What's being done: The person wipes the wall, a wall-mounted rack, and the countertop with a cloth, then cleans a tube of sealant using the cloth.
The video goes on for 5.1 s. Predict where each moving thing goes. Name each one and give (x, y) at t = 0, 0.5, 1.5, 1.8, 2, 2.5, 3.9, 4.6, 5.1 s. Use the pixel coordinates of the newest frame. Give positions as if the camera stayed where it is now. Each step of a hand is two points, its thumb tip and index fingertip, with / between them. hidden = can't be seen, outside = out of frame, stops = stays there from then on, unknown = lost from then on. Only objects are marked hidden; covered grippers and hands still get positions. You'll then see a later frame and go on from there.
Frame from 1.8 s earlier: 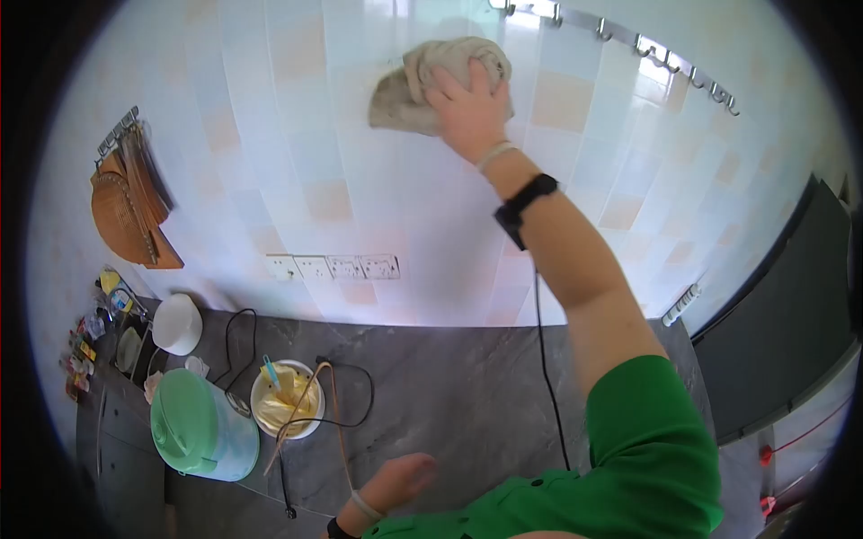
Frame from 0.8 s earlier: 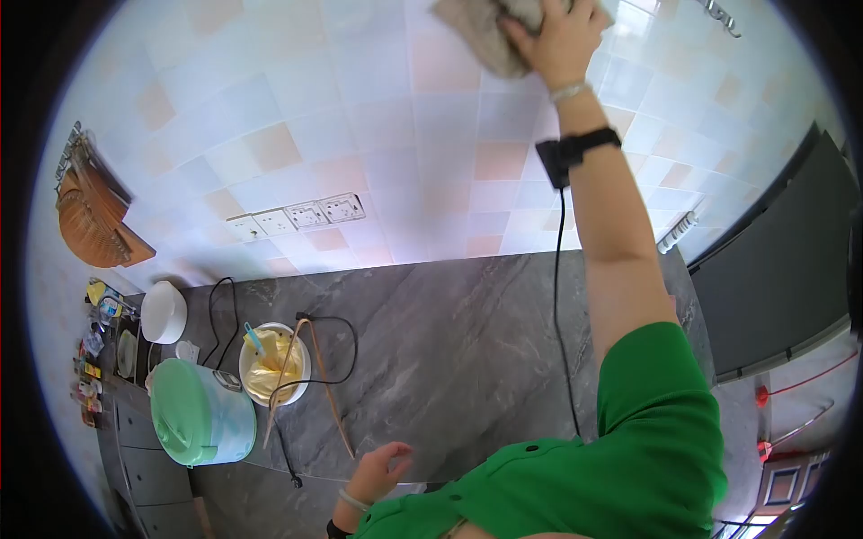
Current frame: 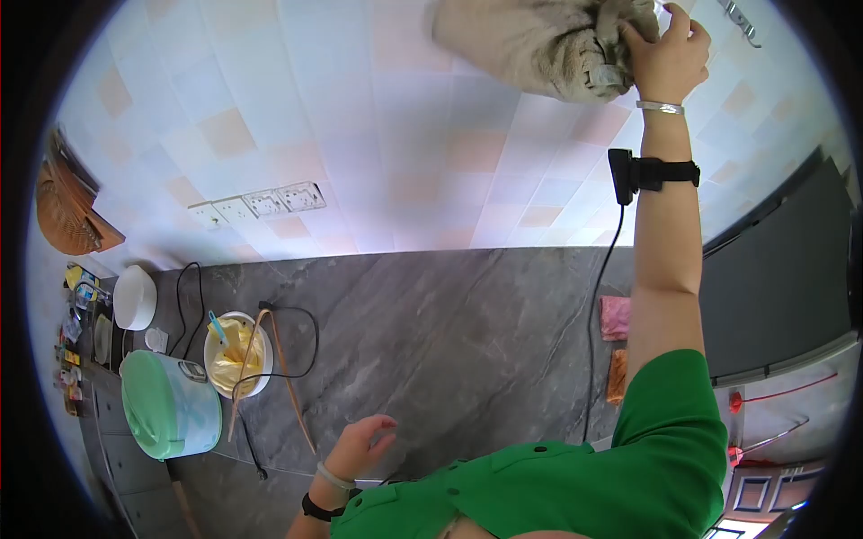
beige cleaning cloth: (553, 47) (619, 118) (590, 398) (545, 413) (551, 377) (536, 373) (579, 2) (587, 125) (646, 118)
left hand: (392, 437)/(393, 425) (466, 210)/(449, 166) (504, 293)/(495, 277) (571, 345)/(586, 324) (630, 394)/(632, 364) (410, 346)/(429, 342) outside (591, 131)/(605, 108) (646, 124)/(667, 104)
right hand: (630, 22)/(663, 8) (658, 74)/(642, 52) (717, 425)/(716, 392) (552, 471)/(537, 456) (552, 386)/(528, 381) (666, 273)/(669, 285) outside (600, 131)/(621, 118) (654, 122)/(681, 113)

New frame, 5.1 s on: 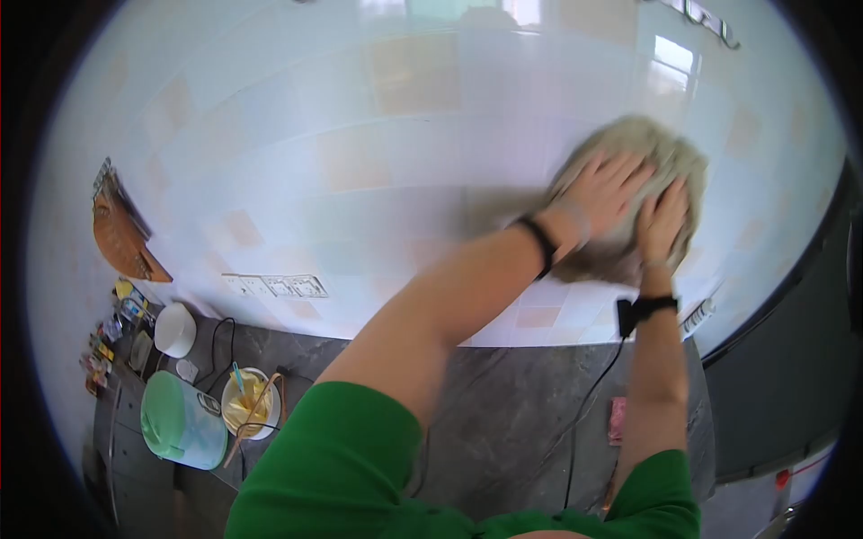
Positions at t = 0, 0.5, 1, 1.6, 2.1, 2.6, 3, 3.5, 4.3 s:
beige cleaning cloth: (627, 195) (514, 288) (448, 337) (426, 189) (494, 326) (487, 156) (423, 266) (395, 331) (595, 336)

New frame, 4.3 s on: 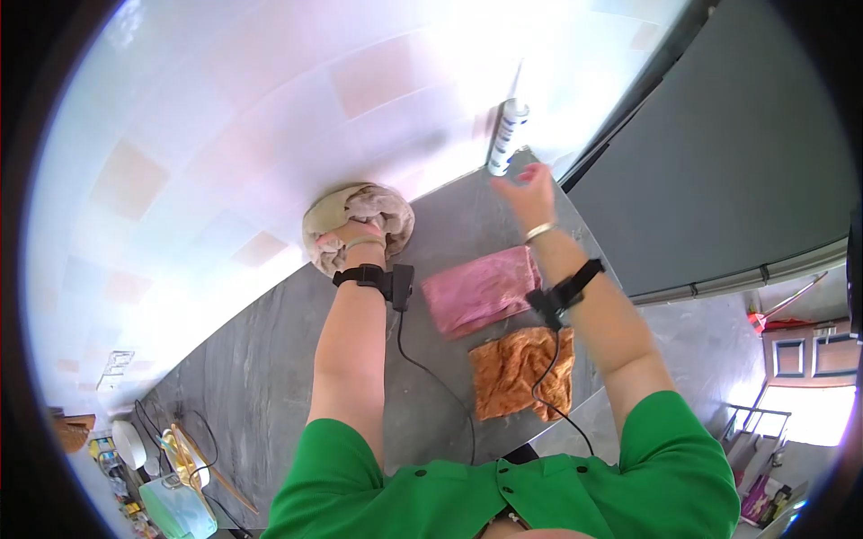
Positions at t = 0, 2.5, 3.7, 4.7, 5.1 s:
beige cleaning cloth: (359, 220) hidden hidden outside hidden
white sealant tube: (507, 136) (547, 211) (550, 221) stops
right hand: (484, 182)/(513, 166) (557, 229)/(568, 203) (545, 235)/(555, 207) (546, 243)/(552, 214) (545, 233)/(557, 206)

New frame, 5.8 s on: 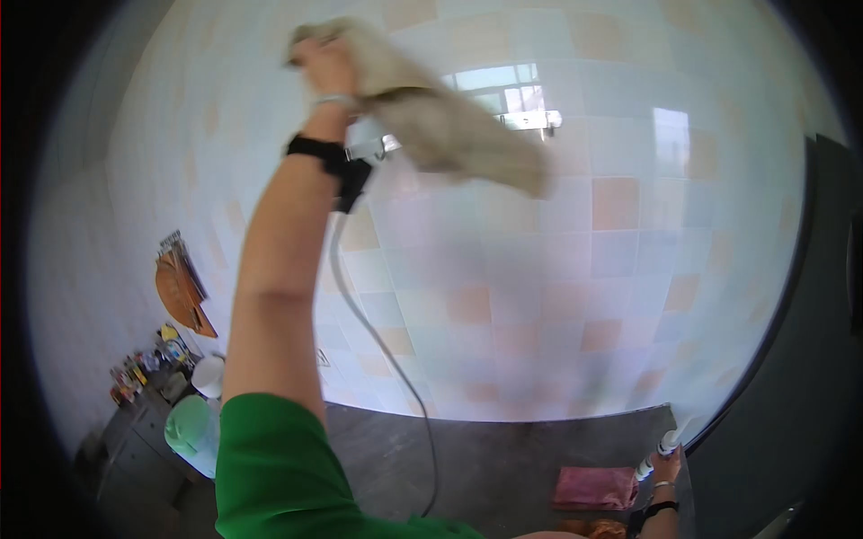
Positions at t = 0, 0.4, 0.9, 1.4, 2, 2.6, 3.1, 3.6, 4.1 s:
beige cleaning cloth: (425, 119) (292, 167) (358, 138) (457, 145) (389, 135) (376, 151) (494, 197) (500, 172) (448, 202)
left hand: (335, 42)/(320, 41) (282, 114)/(267, 129) (427, 109)/(426, 96) (496, 119)/(520, 119) (466, 104)/(483, 87) (464, 80)/(455, 46) (528, 137)/(528, 126) (442, 93)/(438, 89) (461, 148)/(464, 128)

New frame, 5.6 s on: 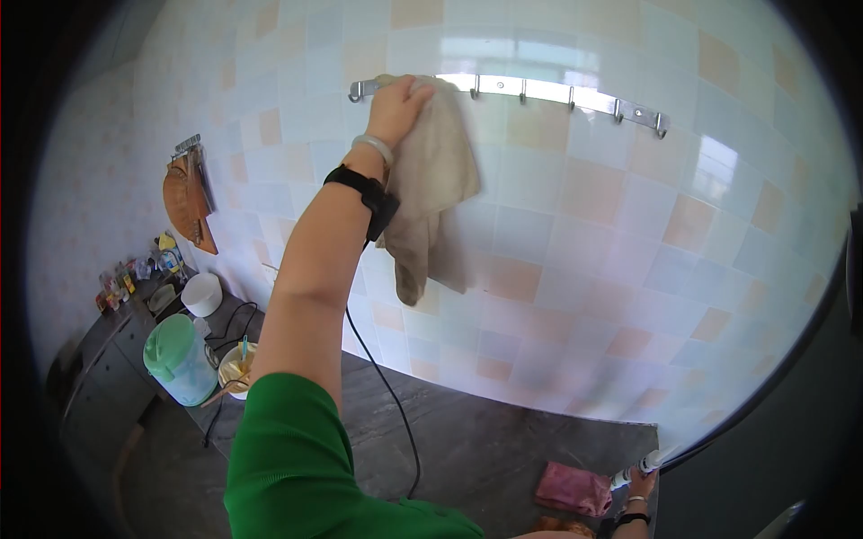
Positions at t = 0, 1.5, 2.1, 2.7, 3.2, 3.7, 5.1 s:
beige cleaning cloth: (429, 175) (336, 195) (547, 288) (570, 420) (437, 221) (630, 253) hidden
left hand: (421, 81)/(408, 84) (394, 152)/(390, 131) (613, 299)/(630, 293) (583, 380)/(585, 375) (490, 171)/(465, 148) (676, 179)/(675, 158) unknown
right hand: (632, 469)/(651, 458) (632, 456)/(652, 446) (622, 477)/(639, 465) (628, 481)/(646, 472) (632, 482)/(648, 475) (622, 475)/(635, 459) unknown

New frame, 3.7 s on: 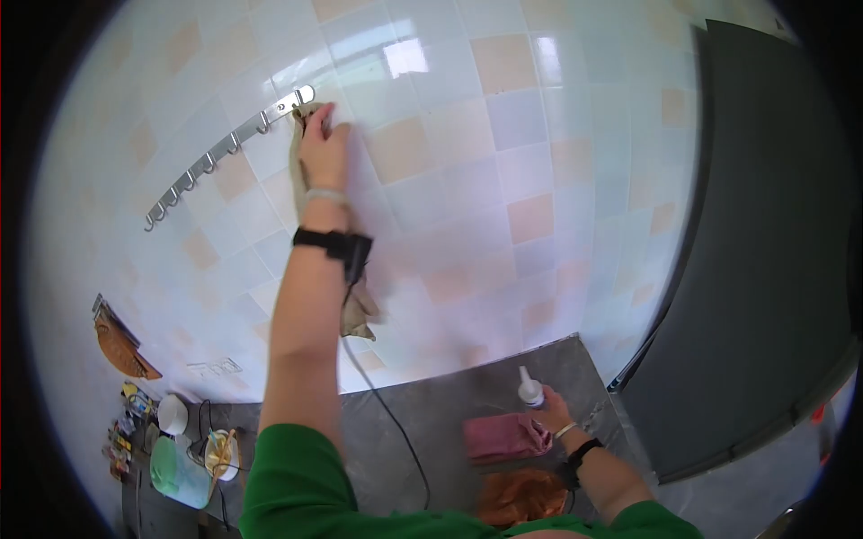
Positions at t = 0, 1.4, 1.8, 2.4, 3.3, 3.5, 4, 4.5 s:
beige cleaning cloth: (330, 222) hidden (741, 429) outside outside outside outside outside
folded pink cloth: (507, 437) (507, 437) (507, 437) (507, 437) (507, 437) (507, 437) (474, 432) hidden
orange cloth: (522, 496) (522, 496) (522, 496) (522, 496) (522, 496) (518, 505) (532, 446) outside

